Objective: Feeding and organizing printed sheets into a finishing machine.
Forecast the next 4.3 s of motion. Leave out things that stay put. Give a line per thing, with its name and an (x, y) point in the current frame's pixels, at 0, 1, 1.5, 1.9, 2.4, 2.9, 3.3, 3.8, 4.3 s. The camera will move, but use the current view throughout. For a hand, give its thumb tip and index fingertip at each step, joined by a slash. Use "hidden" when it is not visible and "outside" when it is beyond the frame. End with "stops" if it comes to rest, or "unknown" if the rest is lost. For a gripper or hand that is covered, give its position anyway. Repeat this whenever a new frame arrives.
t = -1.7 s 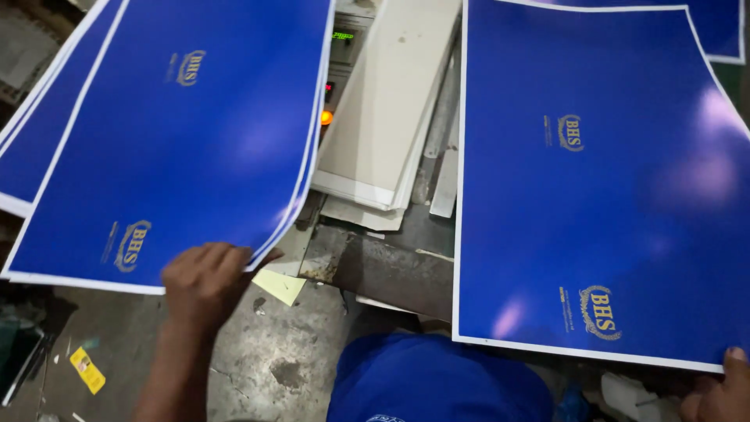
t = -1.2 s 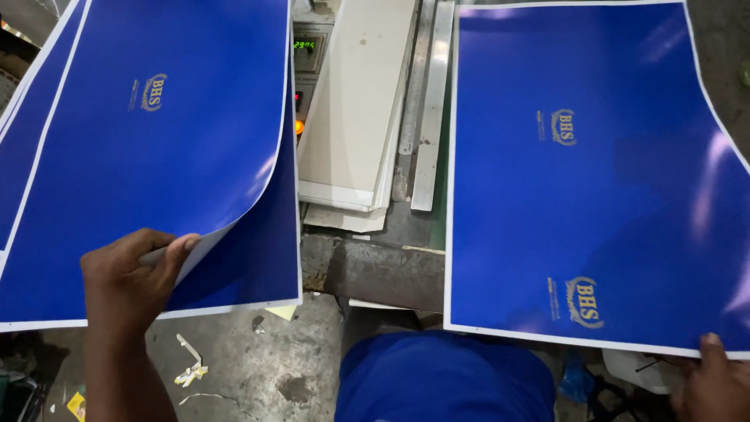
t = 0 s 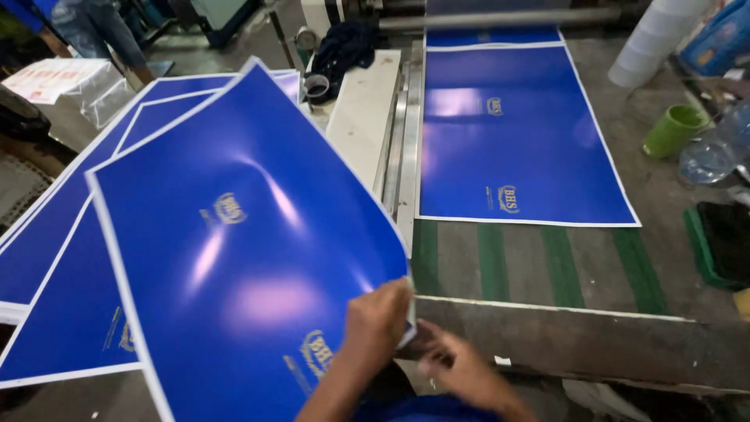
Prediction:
blue BHS printed sheet: (246, 258) hidden hidden hidden (540, 182) (548, 116) stops
blue BHS printed sheet: (76, 299) (168, 206) (207, 201) (219, 196) (183, 211) (255, 247) (350, 222) (509, 222) (546, 224)
blue BHS printed sheet: hidden hidden hidden hidden (259, 279) (259, 279) (259, 279) (207, 207) (203, 192)
left hand: (406, 300)/(405, 289) (255, 342)/(255, 323) (233, 295)/(226, 302) (257, 313)/(247, 314) (122, 293)/(139, 311) (418, 317)/(418, 307) (394, 341)/(386, 319) (297, 350)/(295, 318) (234, 314)/(239, 327)

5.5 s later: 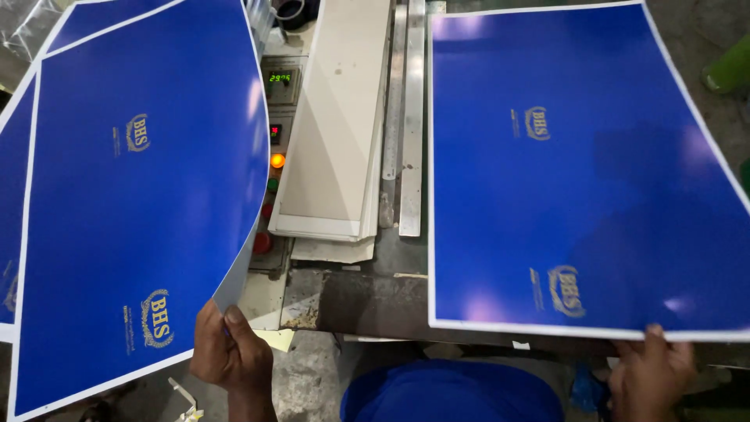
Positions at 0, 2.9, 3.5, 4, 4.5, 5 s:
blue BHS printed sheet: (574, 164) outside outside outside hidden hidden
blue BHS printed sheet: (141, 193) hidden (621, 205) stops
blue BHS printed sheet: hidden (160, 217) (151, 253) (274, 265) (425, 184) hidden
blue BHS printed sheet: hidden outside outside outside (2, 213) (26, 215)
left hand: (226, 306)/(225, 295) (254, 303)/(235, 322) (286, 317)/(284, 308) (479, 323)/(467, 308) (182, 290)/(167, 283) (109, 345)/(115, 348)

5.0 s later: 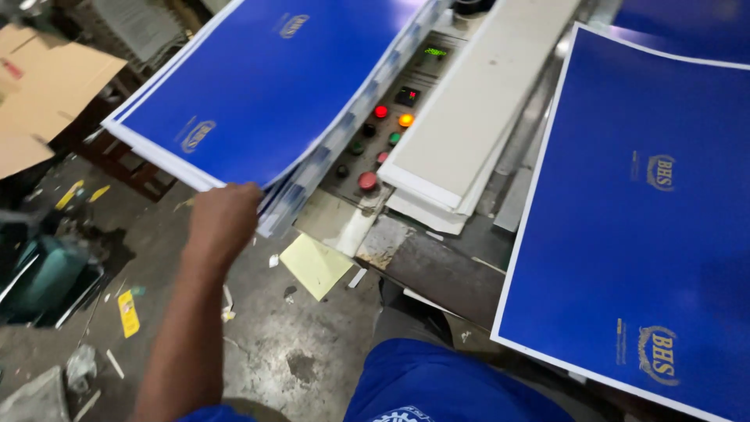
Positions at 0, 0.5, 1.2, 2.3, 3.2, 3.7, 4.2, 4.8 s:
blue BHS printed sheet: hidden hidden (725, 242) outside stops
blue BHS printed sheet: (264, 70) (322, 60) (416, 113) (482, 198) hidden hidden (727, 277) outside
blue BHS printed sheet: hidden (273, 84) (273, 84) (273, 84) (282, 70) (339, 121) (386, 119) (362, 125)
left hand: (248, 202)/(249, 208) (289, 163)/(270, 179) (420, 245)/(419, 237) (557, 343)/(555, 325) (253, 169)/(248, 183) (416, 226)/(401, 232) (423, 232)/(416, 233) (419, 238)/(411, 239)

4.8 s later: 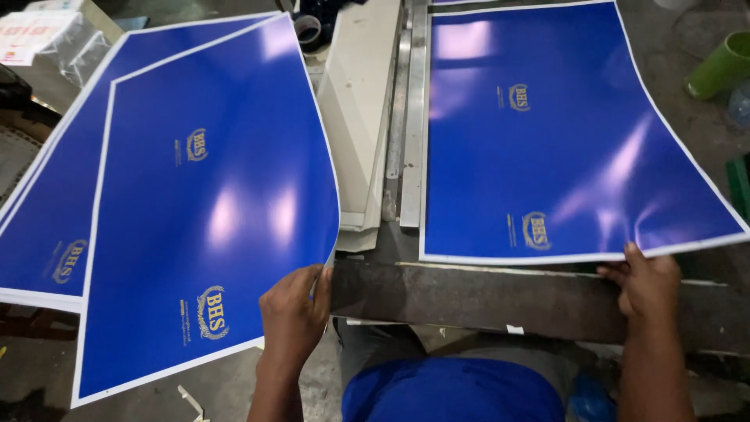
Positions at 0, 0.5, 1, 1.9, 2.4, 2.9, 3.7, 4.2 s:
blue BHS printed sheet: (545, 129) outside outside outside outside outside outside hidden
blue BHS printed sheet: (205, 199) (178, 238) (283, 235) hidden hidden (549, 179) (439, 70) (439, 70)
blue BHS printed sheet: (59, 199) (59, 199) (59, 199) (136, 157) (134, 184) (186, 185) (184, 204) (309, 214)
left hand: (328, 269)/(322, 273) (366, 297)/(362, 282) (441, 302)/(425, 267) (152, 297)/(156, 305) (230, 268)/(232, 272) (312, 267)/(307, 273) (328, 293)/(327, 287) (461, 303)/(451, 291)
right hand: (629, 245)/(632, 237) (555, 258)/(552, 245) (475, 297)/(470, 295) unknown

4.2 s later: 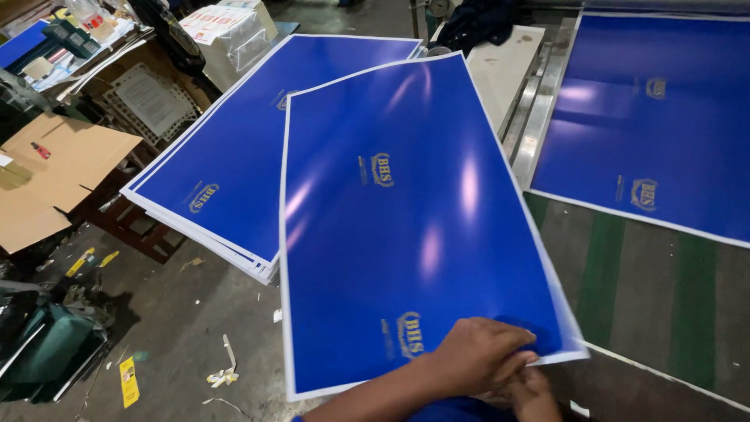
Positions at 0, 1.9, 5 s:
blue BHS printed sheet: (240, 152) (377, 149) hidden
blue BHS printed sheet: hidden (220, 178) (321, 140)
left hand: (530, 359)/(523, 344) (375, 265)/(367, 270) (315, 248)/(298, 258)

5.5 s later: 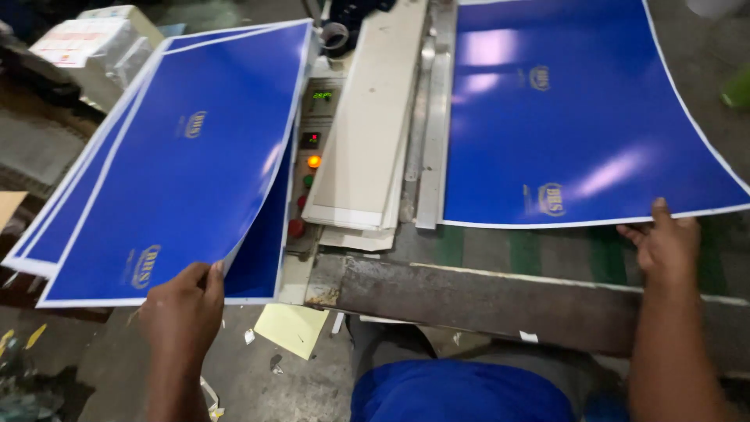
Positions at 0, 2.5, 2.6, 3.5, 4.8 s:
blue BHS printed sheet: (562, 111) outside outside outside hidden
blue BHS printed sheet: (187, 164) hidden hidden outside outside
blue BHS printed sheet: (258, 258) (208, 163) (203, 169) (158, 149) hidden
blue BHS printed sheet: hidden hidden hidden (256, 200) (229, 177)
left hand: (213, 266)/(208, 278) (271, 262)/(268, 262) (266, 259)/(259, 263) (158, 237)/(161, 242) (303, 297)/(305, 273)

